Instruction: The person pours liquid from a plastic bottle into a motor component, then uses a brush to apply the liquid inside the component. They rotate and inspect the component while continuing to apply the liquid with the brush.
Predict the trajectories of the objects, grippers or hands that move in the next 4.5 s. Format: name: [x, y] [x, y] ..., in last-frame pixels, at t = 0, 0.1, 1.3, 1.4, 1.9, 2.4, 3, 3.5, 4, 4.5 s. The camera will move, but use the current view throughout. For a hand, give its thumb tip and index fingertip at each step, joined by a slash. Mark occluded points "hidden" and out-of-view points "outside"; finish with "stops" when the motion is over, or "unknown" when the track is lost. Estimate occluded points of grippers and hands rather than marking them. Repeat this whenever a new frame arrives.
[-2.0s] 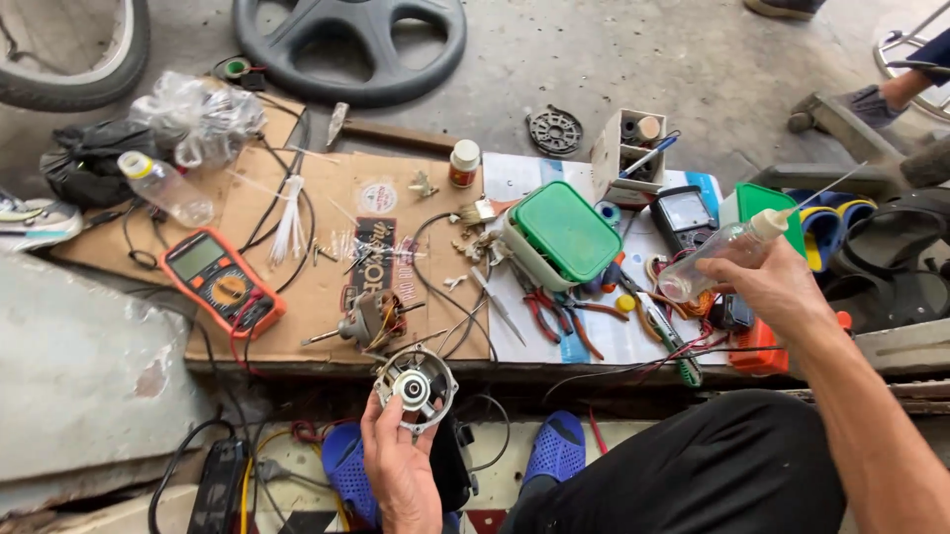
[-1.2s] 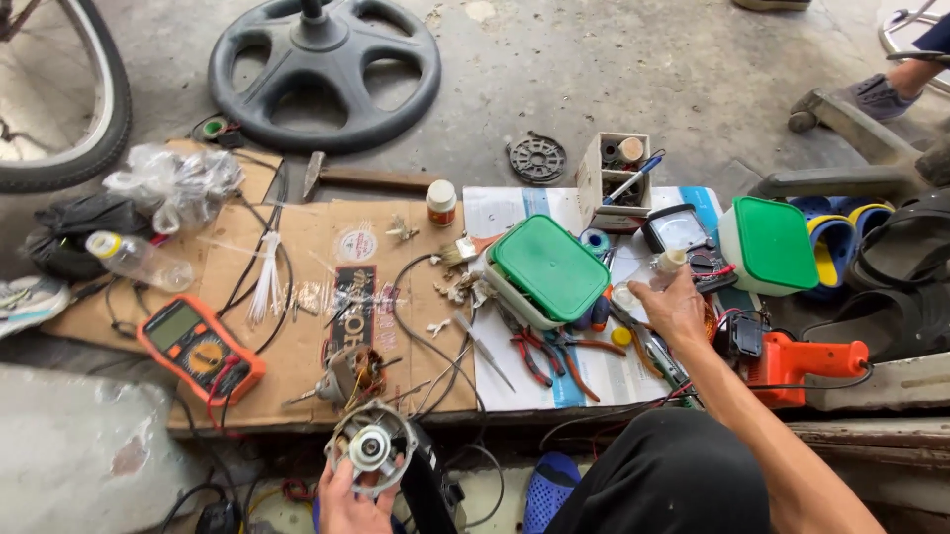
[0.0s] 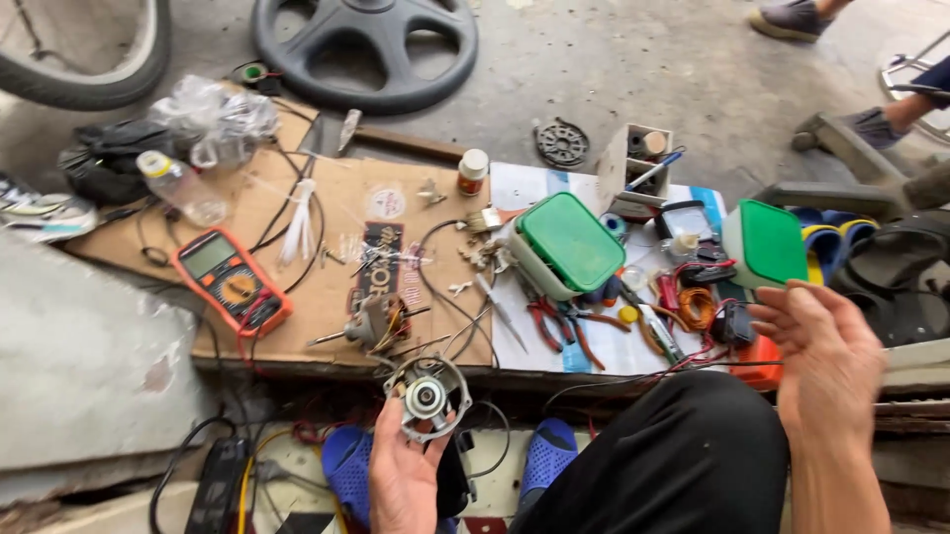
clear plastic bottle with nozzle cap: [675, 252] [675, 252] [573, 342] [564, 350] [473, 384] [472, 392] [476, 391] [600, 282] [686, 244] [676, 249]
round metal motor end cover with white gearbox: [427, 396] [427, 396] [432, 395] [426, 398] [390, 404] [391, 405] [393, 404] [400, 405] [433, 397] [474, 352]
left hand: [392, 405]/[404, 386] [394, 405]/[405, 386] [404, 403]/[408, 386] [397, 406]/[400, 391] [363, 419]/[369, 400] [362, 418]/[368, 399] [363, 417]/[371, 399] [370, 419]/[378, 403] [396, 395]/[405, 393] [437, 348]/[448, 330]
right hand: [787, 296]/[788, 289] [763, 298]/[776, 286] unknown

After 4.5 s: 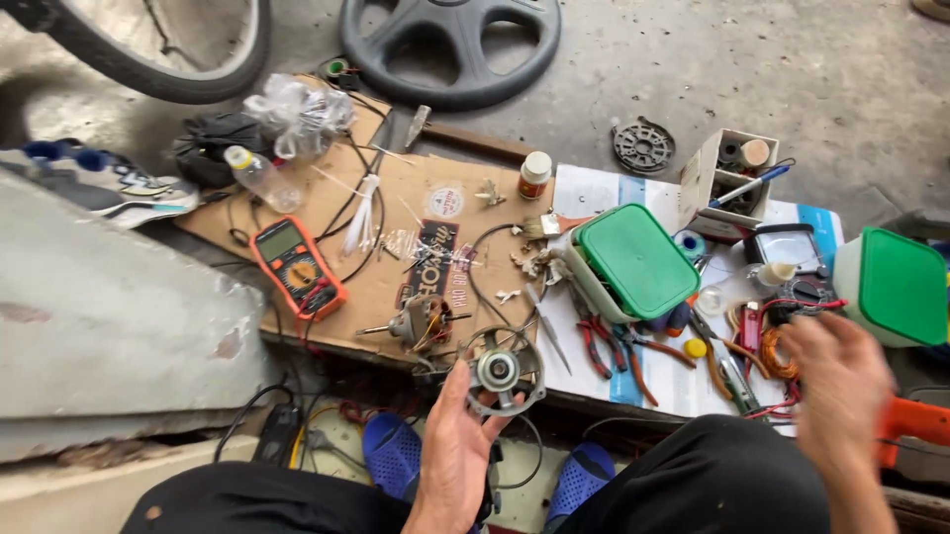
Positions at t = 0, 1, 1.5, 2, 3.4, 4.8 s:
round metal motor end cover with white gearbox: [500, 371] [497, 423] [500, 382] [504, 407] [487, 319] [469, 319]
left hand: [460, 363]/[480, 343] [441, 423]/[474, 373] [445, 394]/[461, 353] [494, 459]/[521, 363] [435, 349]/[419, 341] [391, 333]/[394, 337]
right hand: [799, 320]/[818, 315] [556, 420]/[500, 431] [548, 377]/[508, 357] [540, 365]/[512, 387] [493, 311]/[500, 308] [472, 315]/[486, 302]

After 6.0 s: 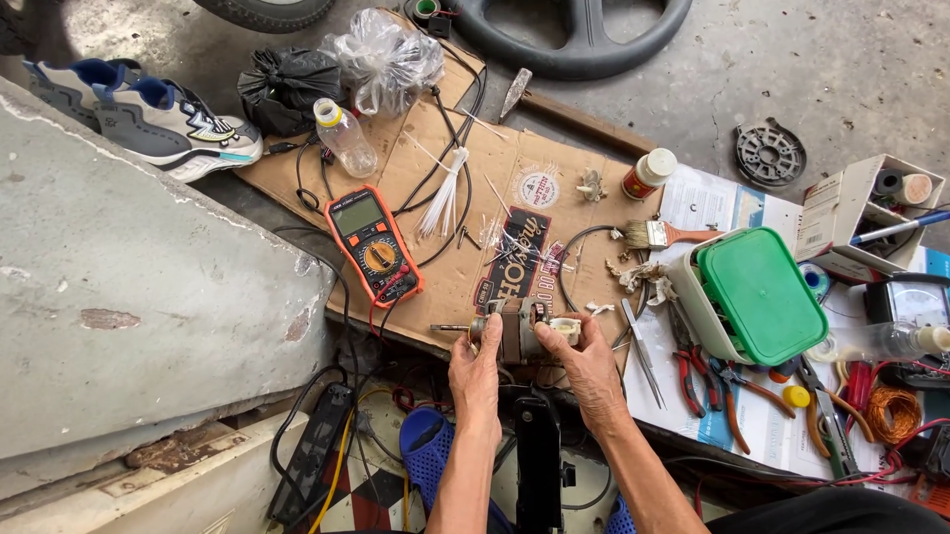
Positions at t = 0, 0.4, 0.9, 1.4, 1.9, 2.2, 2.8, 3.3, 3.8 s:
round metal motor end cover with white gearbox: [546, 329] [544, 329] [544, 335] [582, 401] [550, 431] [501, 417] [486, 459] [491, 456] [498, 455]
fan motor body with shaft: [512, 329] [508, 330] [508, 335] [543, 375] [540, 394] [509, 380] [513, 414] [519, 412] [526, 415]
left hand: [499, 317]/[474, 329] [502, 318]/[480, 329] [506, 320]/[481, 327] [541, 391]/[519, 342] [495, 390]/[556, 365] [451, 380]/[508, 361] [457, 380]/[514, 365] [461, 383]/[519, 370] [465, 383]/[528, 378]
right hand: [537, 328]/[558, 315] [536, 326]/[558, 316] [540, 332]/[562, 318] [548, 422]/[621, 373] [526, 481]/[617, 413] [539, 495]/[598, 405] [513, 503]/[569, 411] [521, 503]/[580, 412] [533, 503]/[589, 410]

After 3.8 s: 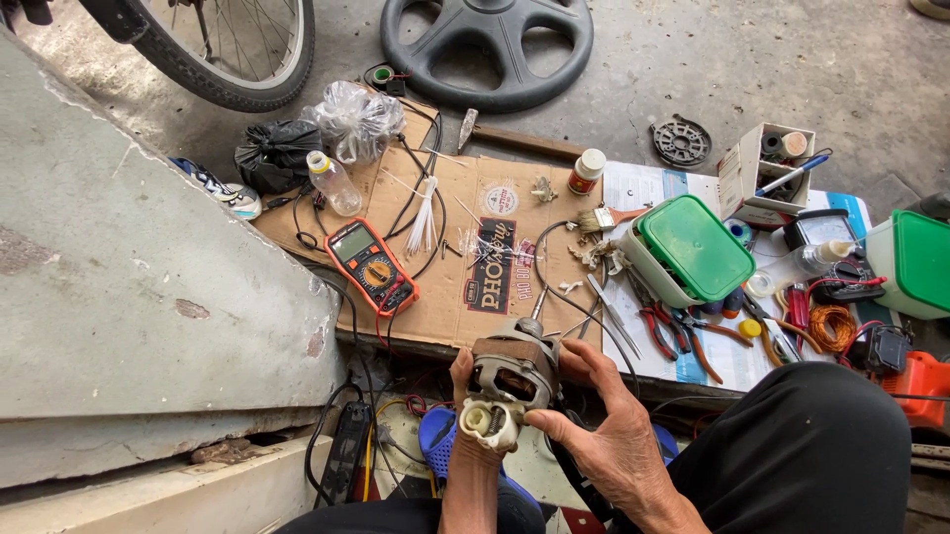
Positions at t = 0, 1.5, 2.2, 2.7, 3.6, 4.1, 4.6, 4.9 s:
round metal motor end cover with white gearbox: [500, 398] [522, 401] [548, 416] [553, 429] [561, 435] [601, 456] [606, 458] [610, 460]
fan motor body with shaft: [515, 356] [532, 358] [550, 369] [554, 379] [557, 389] [601, 412] [604, 413] [607, 417]
left hand: [463, 351]/[515, 340] [493, 353]/[535, 342] [527, 377]/[523, 332] [560, 410]/[542, 340] [587, 429]/[544, 346] [637, 463]/[593, 361] [641, 470]/[598, 363] [643, 471]/[599, 362]
right hand: [531, 415]/[562, 339] [559, 418]/[582, 351] [591, 424]/[593, 362] [593, 440]/[594, 371] [606, 434]/[589, 359] [597, 323]/[575, 335] [593, 327]/[592, 346] [588, 324]/[596, 347]

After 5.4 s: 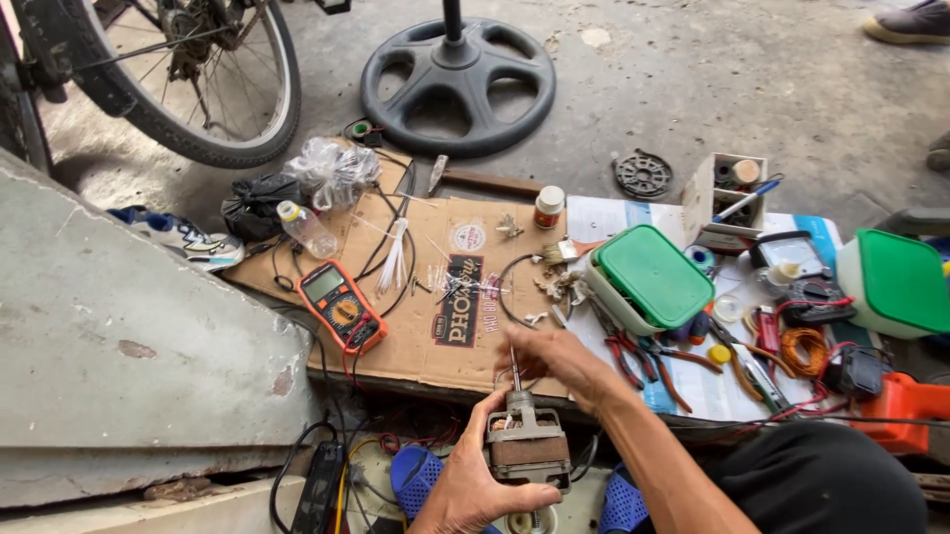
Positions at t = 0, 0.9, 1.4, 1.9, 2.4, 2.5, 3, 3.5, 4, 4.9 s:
round metal motor end cover with white gearbox: [530, 487] [483, 444] [481, 440] [487, 437] [496, 443] [500, 440] [504, 444] stops
fan motor body with shaft: [527, 445] [470, 413] [471, 412] [475, 410] [479, 405] [481, 402] [483, 410] stops
left hand: [552, 488]/[512, 389] [494, 429]/[452, 373] [495, 429]/[450, 372] [498, 434]/[458, 372] [503, 427]/[459, 371] [505, 428]/[459, 373] [509, 434]/[458, 380] stops
right hand: [504, 334]/[500, 357] [472, 290]/[468, 284] [437, 294]/[448, 300] [441, 282]/[436, 284] [538, 402]/[533, 390] [541, 422]/[534, 411] [539, 427]/[530, 418] [541, 427]/[534, 417] [541, 423]/[533, 413] [537, 416]/[544, 400]

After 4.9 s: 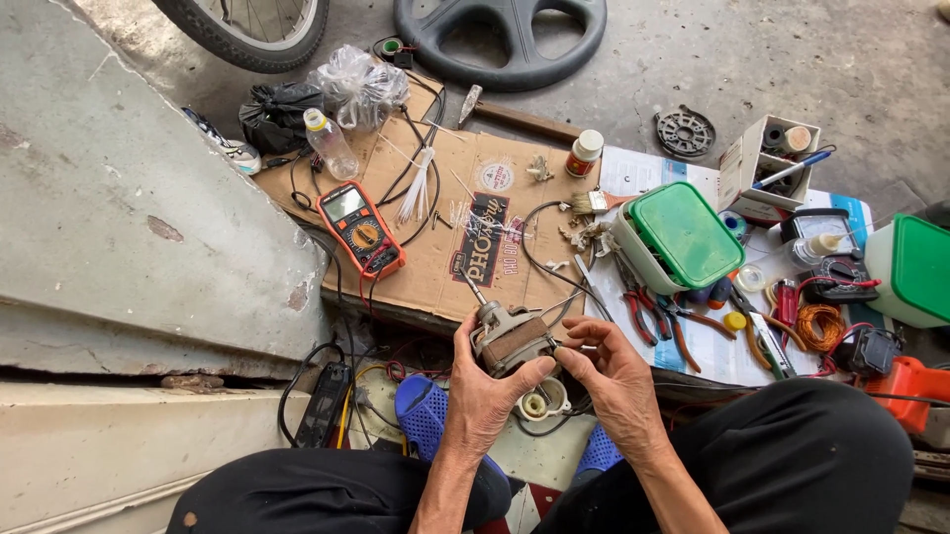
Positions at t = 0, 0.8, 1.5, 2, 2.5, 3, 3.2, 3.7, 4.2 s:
round metal motor end cover with white gearbox: [533, 377] [526, 374] [505, 343] [498, 354] [514, 363] [506, 361] [510, 358] [508, 347] [518, 345]
fan motor body with shaft: [511, 340] [492, 348] [474, 330] [464, 331] [475, 337] [468, 342] [471, 344] [470, 341] [478, 342]
small metal screw: hidden hidden [438, 215] [517, 238] [541, 294] [526, 372] [494, 374] stops
left hand: [544, 360]/[481, 310] [531, 355]/[450, 330] [508, 332]/[429, 315] [496, 329]/[427, 311] [484, 331]/[445, 316] [465, 327]/[429, 306] [465, 330]/[438, 313] [463, 327]/[435, 321] [477, 330]/[445, 325]
right hand: [562, 352]/[570, 338] [528, 269]/[525, 264] [448, 219]/[441, 206] [522, 236]/[524, 223] [555, 280]/[559, 275] [545, 374]/[542, 365] [511, 379]/[509, 373] [505, 372]/[507, 367] [508, 371]/[507, 370]

